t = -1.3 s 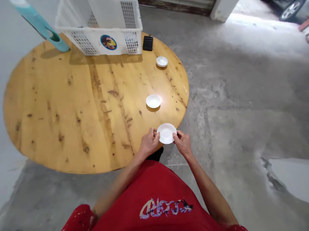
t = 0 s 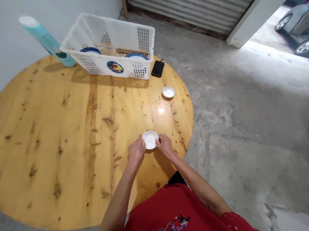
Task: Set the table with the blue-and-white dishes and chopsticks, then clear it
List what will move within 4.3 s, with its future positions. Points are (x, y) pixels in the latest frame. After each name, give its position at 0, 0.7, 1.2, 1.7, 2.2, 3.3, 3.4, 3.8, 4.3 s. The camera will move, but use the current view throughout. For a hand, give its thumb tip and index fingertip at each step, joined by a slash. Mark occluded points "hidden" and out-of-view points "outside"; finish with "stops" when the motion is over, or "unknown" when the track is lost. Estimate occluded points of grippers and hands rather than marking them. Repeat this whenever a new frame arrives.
small white saucer: (150, 139) (150, 140) (150, 141) (183, 149) (232, 147) (199, 90) (196, 90) (178, 86) (170, 85)
left hand: (143, 141)/(141, 139) (142, 141)/(141, 139) (144, 141)/(146, 144) (178, 150)/(178, 151) (227, 147)/(226, 150) (197, 93)/(192, 91) (194, 92)/(189, 91) (178, 89)/(175, 89) (171, 87)/(172, 89)
right hand: (157, 139)/(156, 138) (158, 140)/(157, 139) (156, 142)/(155, 144) (189, 151)/(186, 152) (239, 148)/(233, 150) (204, 87)/(199, 88) (201, 87)/(196, 88) (182, 82)/(179, 85) (172, 80)/(169, 83)

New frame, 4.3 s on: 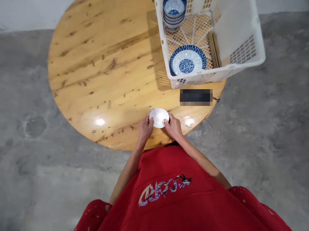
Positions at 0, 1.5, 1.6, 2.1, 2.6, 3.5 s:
small white saucer: (159, 117) (154, 116) (153, 117) (154, 114) (167, 119) (221, 78)
left hand: (153, 119)/(154, 120) (147, 116)/(146, 114) (148, 117)/(147, 114) (148, 116)/(150, 114) (161, 117)/(162, 115) (224, 74)/(217, 81)
right hand: (165, 119)/(165, 116) (160, 116)/(161, 113) (160, 117)/(162, 114) (160, 116)/(161, 116) (174, 120)/(173, 117) (245, 76)/(238, 77)

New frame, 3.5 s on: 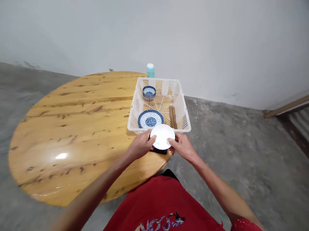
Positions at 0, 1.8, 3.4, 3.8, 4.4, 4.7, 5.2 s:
small white saucer: (162, 137) (165, 95) stops
left hand: (156, 136)/(155, 139) (165, 97)/(165, 98) (144, 151)/(146, 151) (143, 157)/(145, 156) (150, 150)/(151, 150) (151, 150)/(152, 151) (154, 152)/(156, 152)

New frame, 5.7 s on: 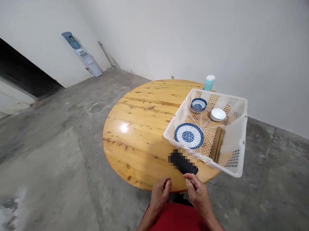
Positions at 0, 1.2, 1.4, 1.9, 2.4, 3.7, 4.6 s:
left hand: (169, 181)/(172, 181) (150, 182)/(154, 168) (153, 182)/(158, 170) (155, 181)/(156, 182) (153, 181)/(154, 183) (160, 179)/(159, 182) (161, 178)/(160, 180)
right hand: (186, 181)/(183, 179) (141, 177)/(141, 180) (145, 177)/(146, 182) (147, 175)/(149, 183) (147, 175)/(149, 183) (156, 176)/(154, 178) (170, 174)/(170, 172)

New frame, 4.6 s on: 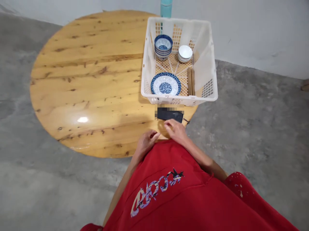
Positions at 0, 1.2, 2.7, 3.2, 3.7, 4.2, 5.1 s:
left hand: (158, 134)/(158, 137) (155, 132)/(156, 135) (155, 132)/(156, 135) (155, 133)/(155, 135) (154, 134)/(154, 137) (151, 135)/(152, 138) (143, 138)/(144, 141)
right hand: (165, 127)/(163, 126) (167, 121)/(169, 108) (167, 121)/(169, 109) (167, 122)/(169, 109) (167, 121)/(171, 109) (164, 130)/(162, 126) (152, 139)/(150, 136)

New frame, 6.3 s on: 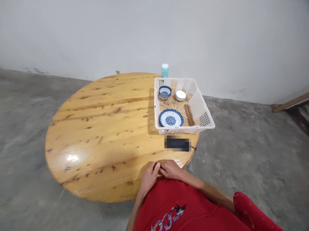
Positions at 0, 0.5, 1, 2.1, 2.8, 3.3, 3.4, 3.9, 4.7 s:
left hand: (158, 164)/(161, 167) (163, 158)/(165, 162) (166, 156)/(168, 161) (172, 161)/(173, 159) (176, 173)/(176, 158) (176, 172)/(176, 158) (177, 172)/(176, 159) (177, 169)/(177, 159) (176, 169)/(176, 159)
right hand: (160, 169)/(159, 168) (164, 163)/(164, 163) (166, 160)/(166, 162) (168, 165)/(165, 164) (168, 172)/(166, 171) (167, 170)/(166, 172) (168, 171)/(166, 172) (169, 170)/(168, 171) (169, 170)/(169, 171)

